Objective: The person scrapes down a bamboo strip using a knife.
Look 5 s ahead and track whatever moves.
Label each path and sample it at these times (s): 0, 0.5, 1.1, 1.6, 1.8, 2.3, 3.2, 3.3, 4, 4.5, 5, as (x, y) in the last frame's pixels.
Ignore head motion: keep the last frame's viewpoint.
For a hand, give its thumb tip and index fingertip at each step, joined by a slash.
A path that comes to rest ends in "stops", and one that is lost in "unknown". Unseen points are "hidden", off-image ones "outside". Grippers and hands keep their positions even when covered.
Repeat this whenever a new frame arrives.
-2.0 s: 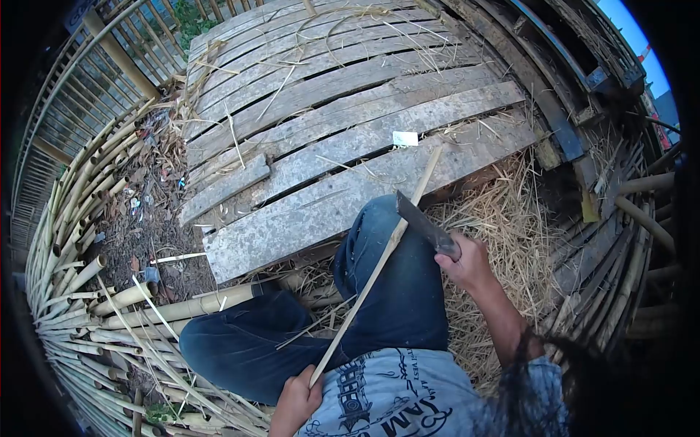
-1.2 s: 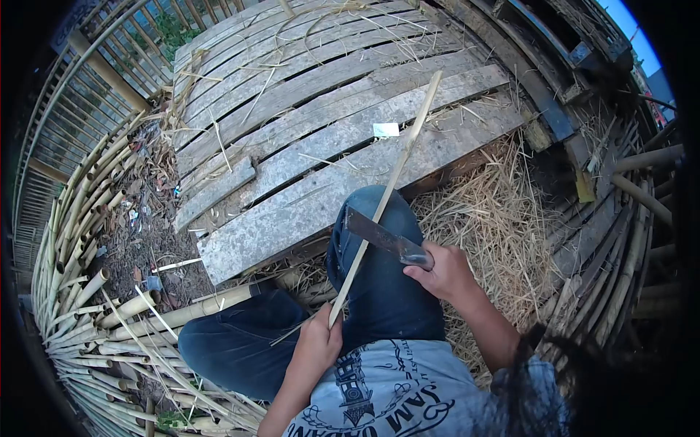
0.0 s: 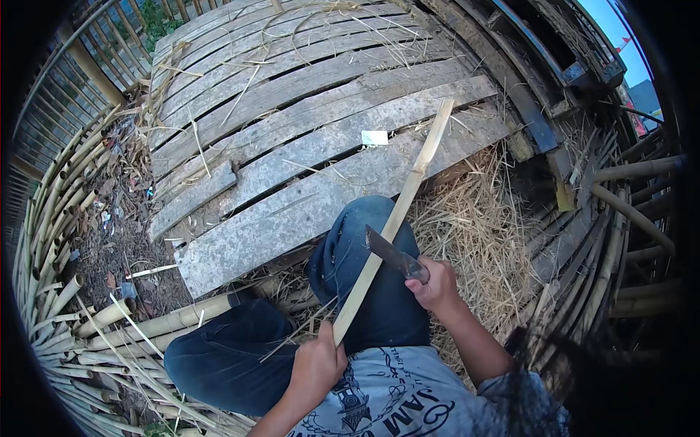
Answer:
flat pale bamboo strip: (397, 215) (364, 266) (401, 221) (357, 275) (370, 256) (411, 235) (367, 273) (373, 259) (383, 251) (361, 278) (384, 225)
broad-bladed knife with metal handle: (398, 259) (398, 257) (399, 259) (409, 240) (403, 253) (406, 270) (400, 258) (383, 284) (399, 266) (411, 242) (391, 266)
left hand: (338, 344)/(328, 336) (304, 386)/(296, 382) (334, 346)/(326, 338) (302, 393)/(296, 391) (309, 380)/(301, 375) (340, 350)/(331, 343) (298, 394)/(290, 386) (304, 380)/(296, 371) (319, 371)/(310, 362) (306, 389)/(296, 385) (331, 344)/(326, 350)
right hand: (401, 288)/(423, 278) (404, 283)/(421, 278) (400, 287)/(421, 276) (406, 264)/(420, 259) (403, 280)/(422, 271) (407, 289)/(426, 275) (397, 290)/(419, 279) (392, 301)/(419, 284) (397, 292)/(420, 279) (404, 269)/(418, 265) (395, 294)/(420, 279)

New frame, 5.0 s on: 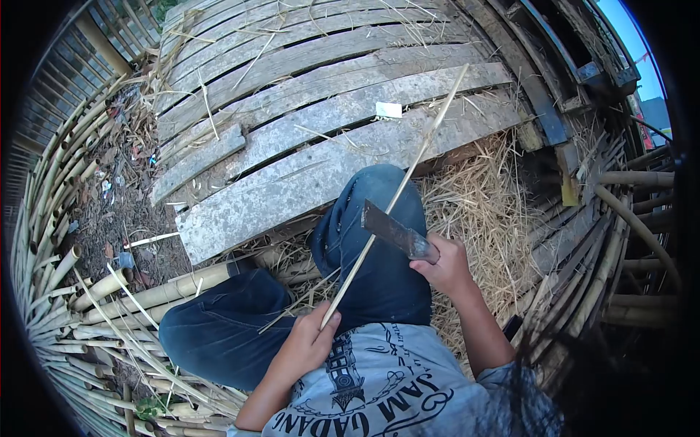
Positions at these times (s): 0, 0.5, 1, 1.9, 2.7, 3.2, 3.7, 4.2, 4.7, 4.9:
flat pale bamboo strip: (398, 193) (410, 167) (407, 170) (405, 179) (410, 187) (411, 189) (416, 188) (415, 192) stops
broad-bladed knife with metal handle: (401, 236) (396, 225) (401, 203) (387, 215) (404, 219) (441, 167) (411, 227) (417, 211) (455, 154) (432, 201)
left hand: (336, 314)/(331, 321) (365, 287)/(360, 307) (368, 292)/(362, 311) (360, 303)/(355, 318) (357, 309)/(351, 325) (356, 307)/(351, 314) (352, 308)/(346, 311) (347, 311)/(340, 312) stops
right hand: (405, 265)/(429, 252) (406, 254)/(432, 251) (425, 216)/(451, 212) (417, 228)/(441, 217) (433, 226)/(460, 208) (449, 200)/(472, 193) (443, 224)/(467, 207) (445, 205)/(471, 189) (461, 184)/(483, 186) (459, 199)/(481, 197)

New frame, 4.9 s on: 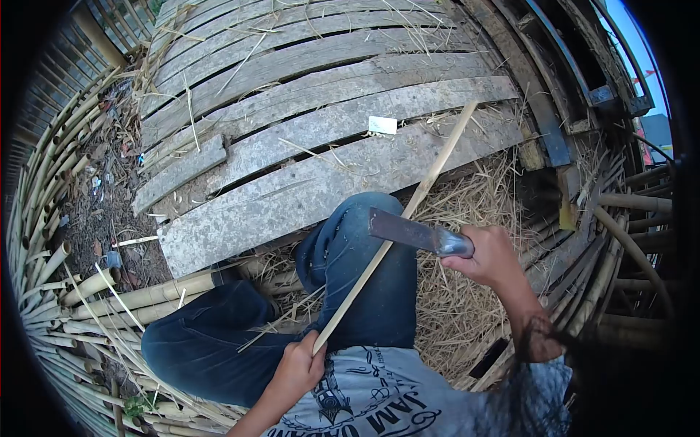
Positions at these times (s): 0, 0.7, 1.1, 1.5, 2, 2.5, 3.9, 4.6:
flat pale bamboo strip: (400, 225) (394, 223) (397, 216) (401, 183) (400, 182) (399, 190) (401, 197) (401, 208)
broad-bladed knife with metal handle: (421, 236) (459, 158) (463, 209) (442, 201) (385, 243) (386, 242) (444, 165) (418, 190)
left hand: (323, 346)/(317, 347) (328, 347)/(323, 353) (334, 336)/(330, 352) (345, 312)/(346, 333) (347, 302)/(342, 324) (346, 306)/(342, 325) (350, 320)/(345, 337) (353, 325)/(347, 333)
right hand: (450, 239)/(474, 234) (475, 180)/(490, 185) (460, 225)/(467, 235) (432, 229)/(438, 231) (412, 266)/(432, 266) (407, 263)/(445, 232) (455, 196)/(478, 202) (431, 218)/(461, 200)

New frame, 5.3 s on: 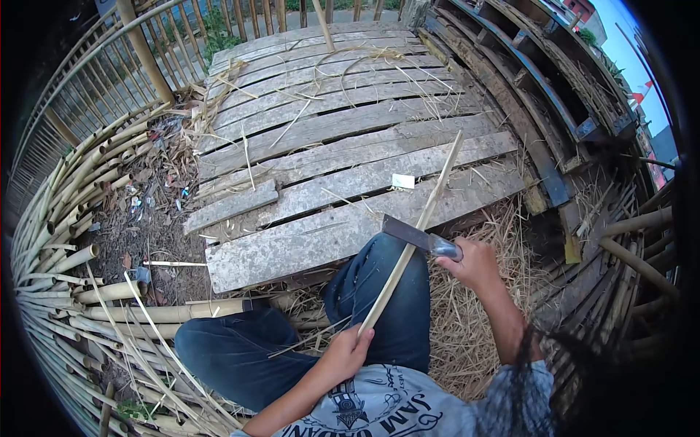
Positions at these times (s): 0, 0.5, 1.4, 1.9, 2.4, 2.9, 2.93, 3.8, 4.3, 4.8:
flat pale bamboo strip: (417, 233) (417, 230) (420, 234) (419, 238) (418, 234) (415, 240) (415, 242) (409, 224) stops
broad-bladed knife with metal handle: (422, 239) (414, 243) (406, 272) (405, 262) (398, 278) (446, 204) (456, 194) (404, 267) (412, 256) (438, 215)
left hand: (371, 330)/(367, 340) (369, 332)/(362, 345) (370, 334)/(361, 350) (367, 336)/(360, 353) (371, 329)/(367, 347) (370, 333)/(364, 347) (370, 333)/(363, 347) (364, 318)/(356, 341) stops
right hand: (433, 264)/(458, 255) (431, 265)/(457, 249) (431, 270)/(458, 249) (425, 277)/(450, 261) (411, 296)/(437, 286) (454, 226)/(476, 231) (461, 217)/(481, 226) (421, 281)/(446, 268) (427, 270)/(453, 247) (447, 239)/(470, 229)

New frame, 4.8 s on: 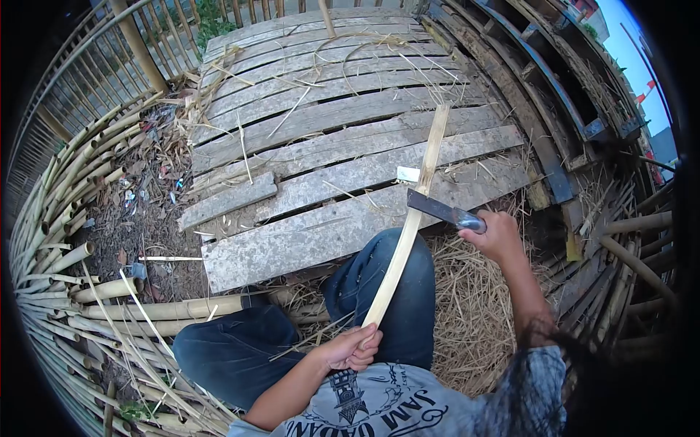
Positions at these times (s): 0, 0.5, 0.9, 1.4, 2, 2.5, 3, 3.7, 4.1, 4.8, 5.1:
broad-bladed knife with metal handle: (447, 213) (436, 201) (467, 162) (409, 249) (399, 274) (415, 258) (422, 243) (423, 214) (413, 232) (408, 239) (434, 213)
right hand: (456, 239)/(479, 228) (447, 227)/(474, 209) (469, 190)/(489, 194) (430, 262)/(456, 248) (420, 282)/(449, 259) (431, 275)/(459, 260) (437, 259)/(462, 230) (441, 229)/(467, 212) (429, 243)/(456, 228) (414, 257)/(435, 248) (430, 234)/(434, 248)

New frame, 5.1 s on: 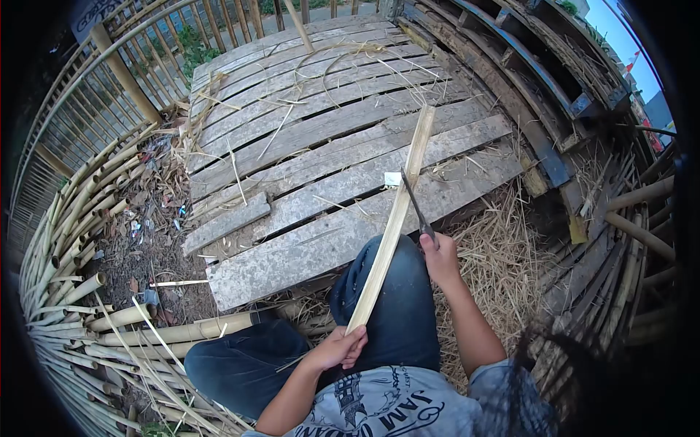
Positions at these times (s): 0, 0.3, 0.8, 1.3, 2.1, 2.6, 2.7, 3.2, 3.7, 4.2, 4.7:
flat pale bamboo strip: (396, 221) (399, 219) (405, 235) (403, 240) (396, 256) (396, 254) (394, 261) (377, 291) (395, 264) (376, 294) (405, 260)
broad-bladed knife with metal handle: (420, 214) (398, 244) (397, 266) (404, 274) (409, 268) (409, 271) (409, 270) (404, 272) (407, 271) (412, 262) (405, 272)
left hand: (364, 327)/(356, 349) (360, 324)/(355, 346) (362, 335)/(358, 356) (362, 336)/(354, 356) (353, 345)/(343, 367) (364, 347)/(354, 371) (361, 355)/(351, 378) (331, 390)/(323, 410) (354, 356)/(344, 378) (326, 389)/(318, 410) (364, 343)/(357, 370)
right hand: (417, 236)/(425, 249) (404, 267)/(428, 267) (408, 289)/(433, 288) (415, 295)/(438, 292) (418, 291)/(438, 291) (416, 292)/(437, 289) (415, 292)/(437, 290) (410, 294)/(434, 293) (412, 294)/(432, 292) (415, 285)/(437, 290) (411, 294)/(430, 291)

